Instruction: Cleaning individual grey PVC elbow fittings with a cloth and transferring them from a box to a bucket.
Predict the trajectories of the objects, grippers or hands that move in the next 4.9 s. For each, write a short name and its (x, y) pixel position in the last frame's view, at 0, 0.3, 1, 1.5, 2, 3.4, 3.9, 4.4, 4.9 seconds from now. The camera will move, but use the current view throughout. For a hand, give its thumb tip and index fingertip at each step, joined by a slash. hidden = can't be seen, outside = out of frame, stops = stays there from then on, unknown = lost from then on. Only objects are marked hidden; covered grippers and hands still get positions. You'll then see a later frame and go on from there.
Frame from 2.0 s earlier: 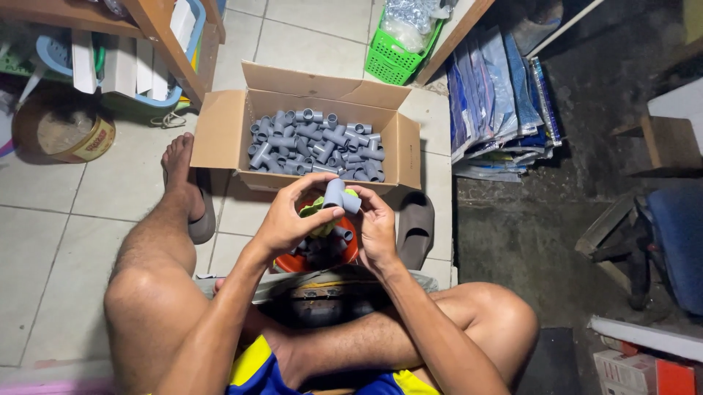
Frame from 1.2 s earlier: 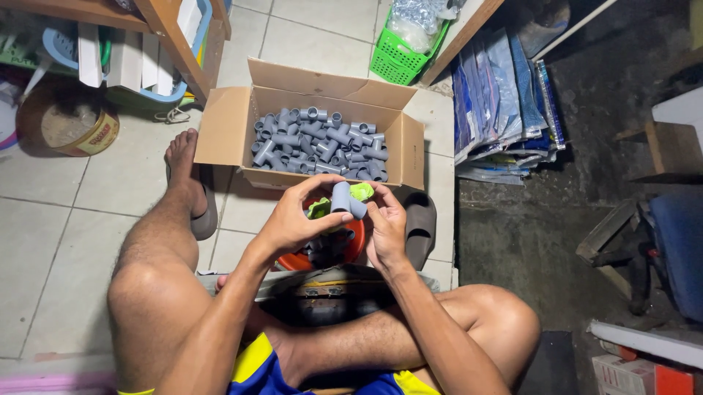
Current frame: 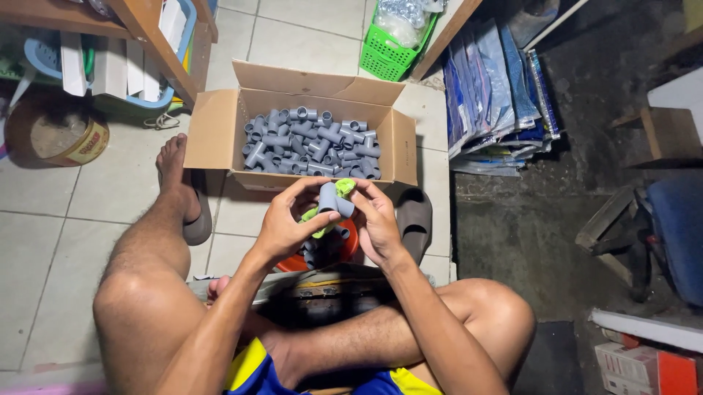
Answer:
grey PVC tee fitting: (333, 202) (331, 199) (326, 191) (325, 186) (317, 182) (323, 198) (315, 192) (326, 202) (321, 200)
lime green cloth: (327, 213) (327, 212) (317, 221) (314, 229) (324, 217) (340, 213) (327, 217) stops
left hand: (340, 219)/(331, 182) (337, 214)/(329, 180) (336, 208)/(323, 172) (336, 202)/(318, 167) (331, 200)/(308, 166) (336, 220)/(320, 180) (333, 211)/(309, 173) (341, 223)/(322, 182) (337, 221)/(317, 181)
right hand: (351, 191)/(345, 182) (349, 192)/(343, 184) (333, 205)/(333, 192) (326, 208)/(327, 200) (342, 196)/(351, 196) (350, 189)/(360, 191) (336, 198)/(344, 196) (334, 197)/(339, 184) (334, 198)/(334, 191)

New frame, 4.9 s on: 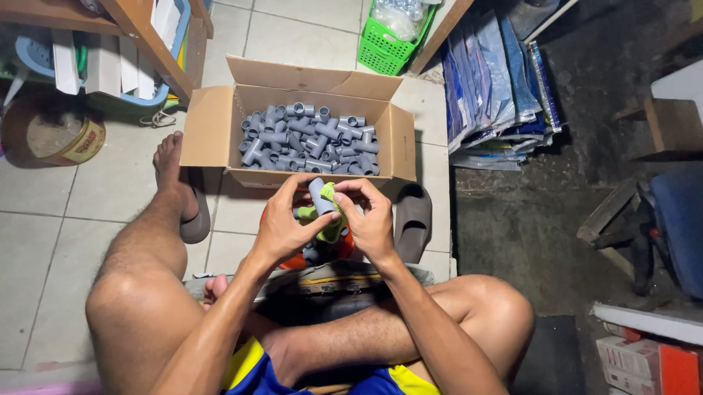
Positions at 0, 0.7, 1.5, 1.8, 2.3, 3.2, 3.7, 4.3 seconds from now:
right hand: (332, 196)/(333, 188) (334, 193)/(334, 189) (334, 192)/(335, 188) (335, 192)/(335, 187) (335, 192)/(335, 189) (333, 205)/(318, 181) stops

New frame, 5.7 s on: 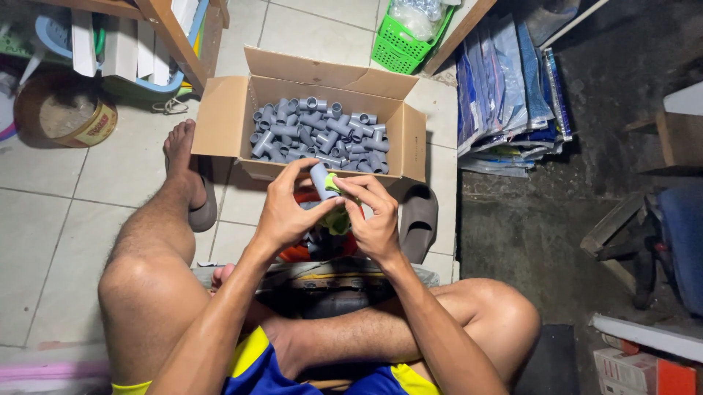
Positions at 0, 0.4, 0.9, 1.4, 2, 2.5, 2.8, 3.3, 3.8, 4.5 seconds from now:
grey PVC tee fitting: (323, 181) (335, 201) (333, 200) (337, 210) (341, 215) (341, 210) (322, 184) (328, 195) (337, 200) (335, 198)
left hand: (339, 206)/(320, 165) (341, 224)/(334, 178) (339, 223)/(334, 176) (339, 230)/(337, 179) (340, 241)/(339, 174) (338, 235)/(338, 168) (326, 212)/(316, 148) (327, 222)/(334, 168) stops
right hand: (341, 196)/(332, 179) (350, 195)/(335, 182) (347, 200)/(331, 186) (344, 200)/(329, 192) (348, 198)/(330, 190) (349, 195)/(337, 181) (340, 202)/(332, 189) (343, 206)/(337, 195) (349, 201)/(339, 190) (348, 205)/(339, 184)

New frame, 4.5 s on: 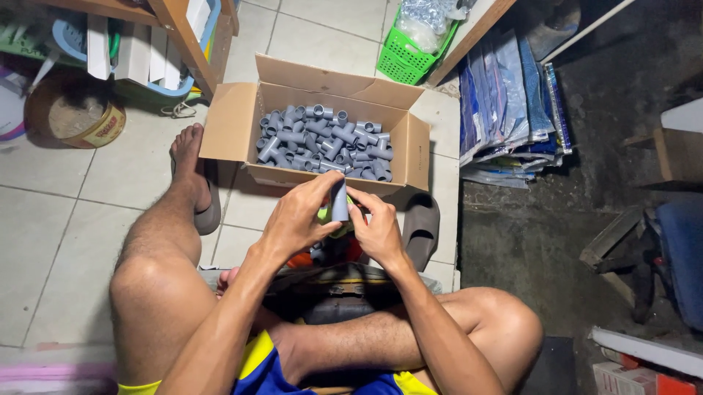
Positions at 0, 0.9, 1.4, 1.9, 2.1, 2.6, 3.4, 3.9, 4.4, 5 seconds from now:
grey PVC tee fitting: (339, 201) (332, 194) (334, 197) (335, 198) (338, 200) (338, 201) (326, 192) (331, 196) stops
left hand: (335, 226)/(341, 175) (333, 218)/(332, 168) (335, 221)/(335, 171) (336, 221)/(336, 172) (338, 224)/(339, 174) (337, 225)/(338, 174) (331, 216)/(328, 166) (334, 221)/(333, 171) stops

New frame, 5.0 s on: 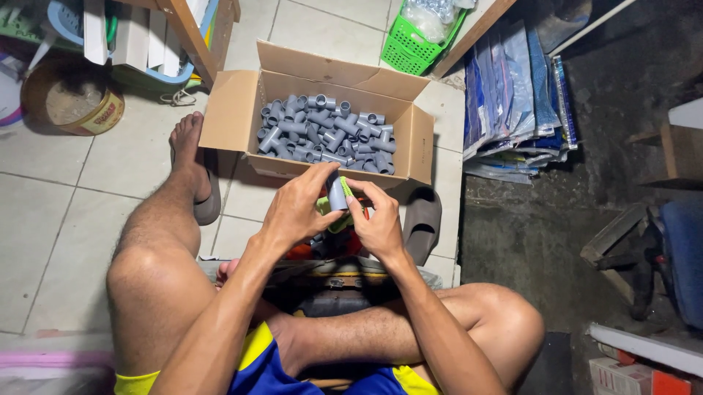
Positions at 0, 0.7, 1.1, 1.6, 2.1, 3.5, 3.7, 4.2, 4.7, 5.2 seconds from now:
grey PVC tee fitting: (336, 192) (333, 187) (327, 183) (329, 183) (329, 183) (336, 175) (335, 175) (336, 177) stops
left hand: (339, 215)/(338, 164) (337, 214)/(337, 161) (331, 209)/(329, 156) (331, 209)/(331, 156) (331, 208)/(331, 156) (344, 199)/(331, 151) (344, 198)/(331, 150) (343, 200)/(330, 153) stops
right hand: (350, 198)/(343, 181) (350, 196)/(344, 181) (351, 200)/(341, 189) (353, 203)/(341, 196) (354, 205)/(341, 201) (360, 192)/(348, 189) stops

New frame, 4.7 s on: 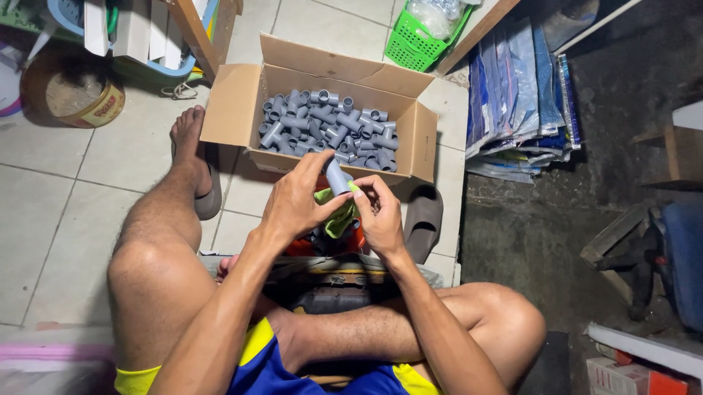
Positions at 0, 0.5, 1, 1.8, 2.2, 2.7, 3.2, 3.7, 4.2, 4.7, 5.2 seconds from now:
grey PVC tee fitting: (337, 178) (335, 179) (335, 176) (339, 192) (342, 194) (335, 177) (342, 184) (359, 196) (341, 202) (314, 199) (322, 194)
lime green cloth: (339, 213) (340, 212) (340, 209) (343, 193) (341, 194) (342, 210) (342, 208) (357, 212) (329, 201) (337, 199) (343, 194)
left hand: (344, 200)/(332, 153) (342, 203)/(333, 153) (338, 204)/(335, 150) (336, 218)/(340, 156) (338, 221)/(343, 159) (336, 209)/(338, 148) (345, 211)/(348, 156) (371, 225)/(360, 177) (339, 201)/(345, 184) (329, 195)/(334, 182) (334, 201)/(325, 178)
right hand: (357, 193)/(352, 187) (353, 193)/(350, 186) (355, 193)/(351, 183) (346, 195)/(342, 182) (351, 192)/(349, 179) (351, 194)/(351, 183) (353, 187)/(353, 177) (373, 197)/(373, 186) (352, 208)/(353, 197) (333, 217)/(336, 206) (343, 207)/(343, 191)

